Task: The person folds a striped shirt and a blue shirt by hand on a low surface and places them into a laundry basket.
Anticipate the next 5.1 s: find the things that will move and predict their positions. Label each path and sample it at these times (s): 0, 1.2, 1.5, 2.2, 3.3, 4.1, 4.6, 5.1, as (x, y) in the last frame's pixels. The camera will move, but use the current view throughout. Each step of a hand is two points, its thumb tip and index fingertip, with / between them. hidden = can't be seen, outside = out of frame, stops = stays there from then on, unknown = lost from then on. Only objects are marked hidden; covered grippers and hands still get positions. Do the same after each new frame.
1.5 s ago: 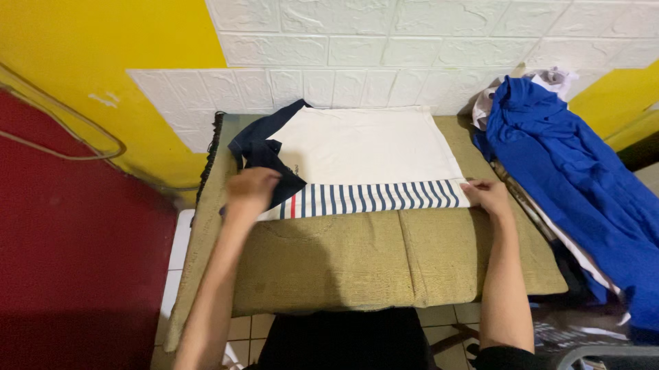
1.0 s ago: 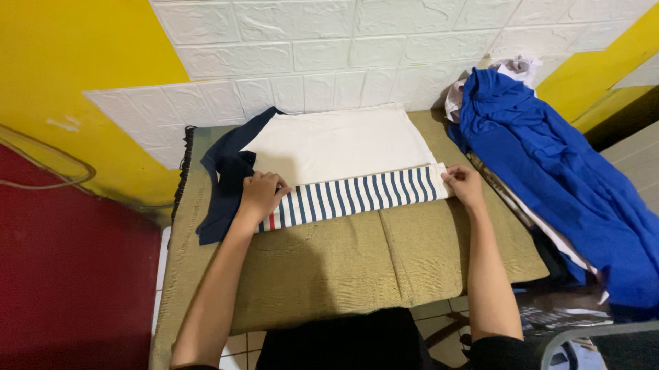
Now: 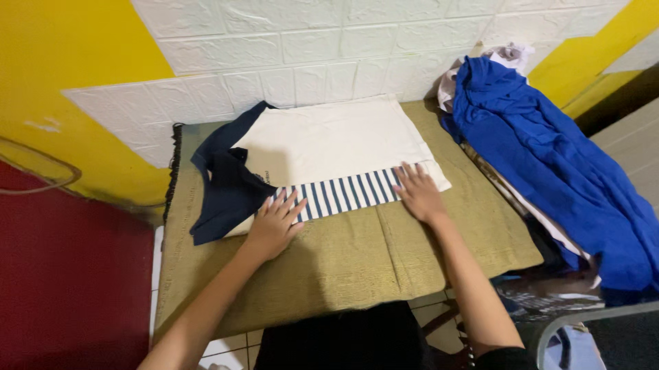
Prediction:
white and navy striped shirt: (321, 164) (320, 160) (322, 155) (333, 156) (323, 161) (305, 169) (301, 162) (303, 164)
left hand: (303, 225)/(304, 198) (211, 192)/(209, 195) (217, 198)/(205, 194) (217, 203)/(203, 194) (262, 219)/(255, 193) (265, 224)/(264, 198) (205, 230)/(199, 220) (198, 231)/(196, 223)
right hand: (391, 187)/(394, 167) (229, 138)/(236, 136) (239, 111)/(241, 110) (263, 114)/(254, 110) (239, 120)/(234, 123) (281, 140)/(273, 138) (314, 181)/(308, 173) (333, 186)/(329, 178)

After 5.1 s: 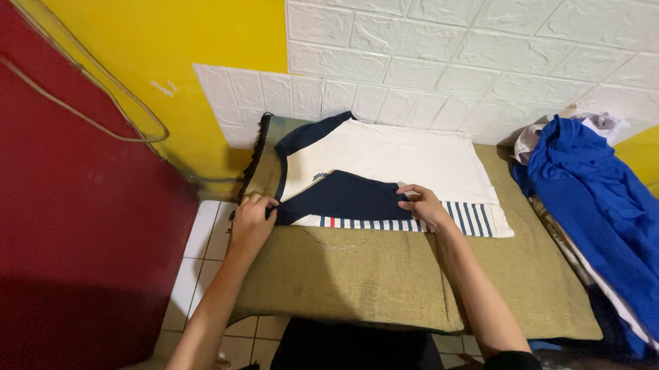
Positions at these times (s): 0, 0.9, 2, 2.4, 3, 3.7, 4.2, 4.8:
white and navy striped shirt: (381, 175) (381, 175) (387, 175) (389, 174) (411, 208) (391, 222) (398, 223) (398, 240)
left hand: (274, 212)/(274, 205) (286, 215)/(284, 203) (343, 229)/(349, 202) (326, 217)/(357, 207) (330, 264)/(373, 256) (343, 142)/(326, 144) (356, 145)/(351, 144) (368, 184)/(340, 196)
right hand: (400, 203)/(397, 194) (400, 197)/(407, 189) (463, 235)/(460, 206) (486, 231)/(470, 204) (525, 276)/(499, 248) (477, 186)/(472, 173) (493, 179)/(494, 174) (502, 229)/(499, 224)

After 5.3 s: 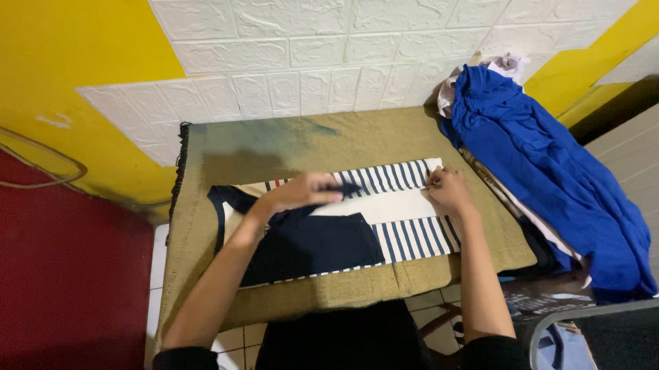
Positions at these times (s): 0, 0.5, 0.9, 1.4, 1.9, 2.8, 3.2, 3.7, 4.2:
left hand: (336, 197)/(337, 195) (213, 201)/(216, 179) (207, 193)/(209, 186) (200, 187)/(207, 204) (219, 188)/(210, 195) (303, 212)/(300, 201) (300, 209)/(305, 202) (300, 210)/(305, 203) (328, 206)/(329, 188)
right hand: (429, 192)/(431, 186) (422, 196)/(423, 183) (429, 189)/(425, 183) (433, 189)/(429, 182) (434, 189)/(427, 181) (440, 189)/(437, 183) (442, 192)/(438, 185) (441, 198)/(437, 193) (330, 201)/(324, 176)

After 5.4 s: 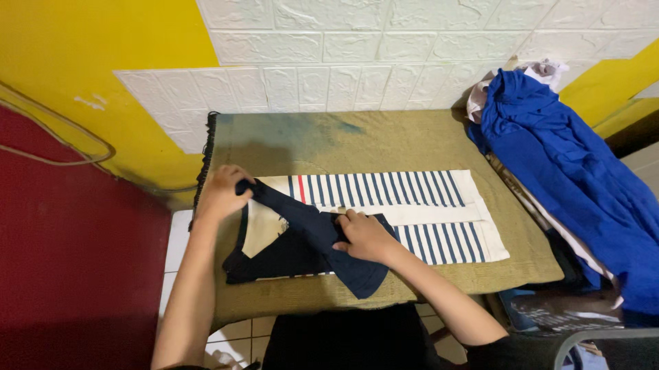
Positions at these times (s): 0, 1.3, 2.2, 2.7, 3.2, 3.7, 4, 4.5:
left hand: (250, 193)/(249, 186) (262, 189)/(252, 179) (251, 178)/(249, 178) (247, 177)/(246, 175) (248, 177)/(246, 175) (247, 178)/(246, 175) (246, 177)/(245, 174) (242, 179)/(242, 175)
right hand: (336, 249)/(343, 225) (400, 187)/(395, 178) (401, 194)/(411, 187) (327, 230)/(316, 212) (326, 230)/(312, 205) (326, 217)/(309, 204) (324, 225)/(309, 216) (327, 231)/(314, 222)

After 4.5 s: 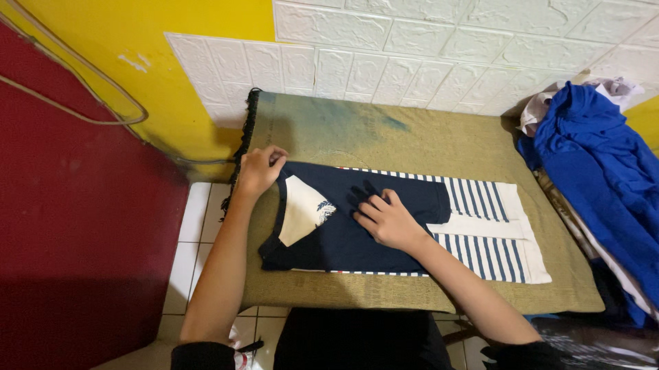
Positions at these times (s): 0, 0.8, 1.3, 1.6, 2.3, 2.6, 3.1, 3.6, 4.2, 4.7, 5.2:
left hand: (283, 159)/(283, 155) (279, 164)/(277, 161) (280, 162)/(275, 159) (281, 163)/(277, 158) (341, 208)/(345, 175) (325, 202)/(315, 159) (361, 250)/(367, 207) (437, 239)/(429, 198) (530, 278)/(527, 230) (546, 230)/(542, 207) (553, 206)/(525, 176)
right hand: (367, 224)/(356, 214) (370, 226)/(357, 215) (368, 226)/(355, 216) (365, 231)/(354, 222) (382, 212)/(384, 183) (450, 199)/(455, 177) (436, 226)/(434, 197) (459, 206)/(463, 183) (548, 214)/(538, 204) (560, 232)/(536, 215) (542, 204)/(520, 182)

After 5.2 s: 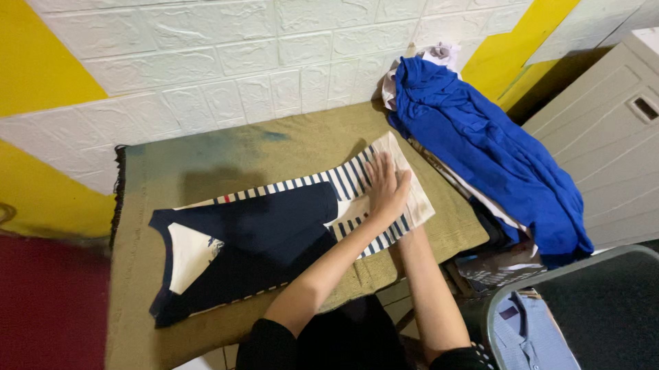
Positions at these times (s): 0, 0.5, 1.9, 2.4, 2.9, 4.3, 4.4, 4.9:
white and navy striped shirt: (297, 228) (251, 235) (229, 243) (226, 245) (230, 246) (227, 243) (227, 243) (218, 247)
left hand: (408, 170)/(384, 150) (269, 166)/(279, 152) (196, 231)/(180, 209) (163, 233)/(154, 219) (166, 245)/(157, 247) (205, 236)/(192, 216) (205, 237)/(191, 216) (302, 290)/(291, 240)
right hand: (405, 170)/(386, 156) (276, 165)/(275, 145) (205, 244)/(209, 215) (252, 227)/(260, 197) (175, 312)/(159, 295) (232, 219)/(234, 192) (254, 208)/(255, 185) (263, 201)/(277, 171)

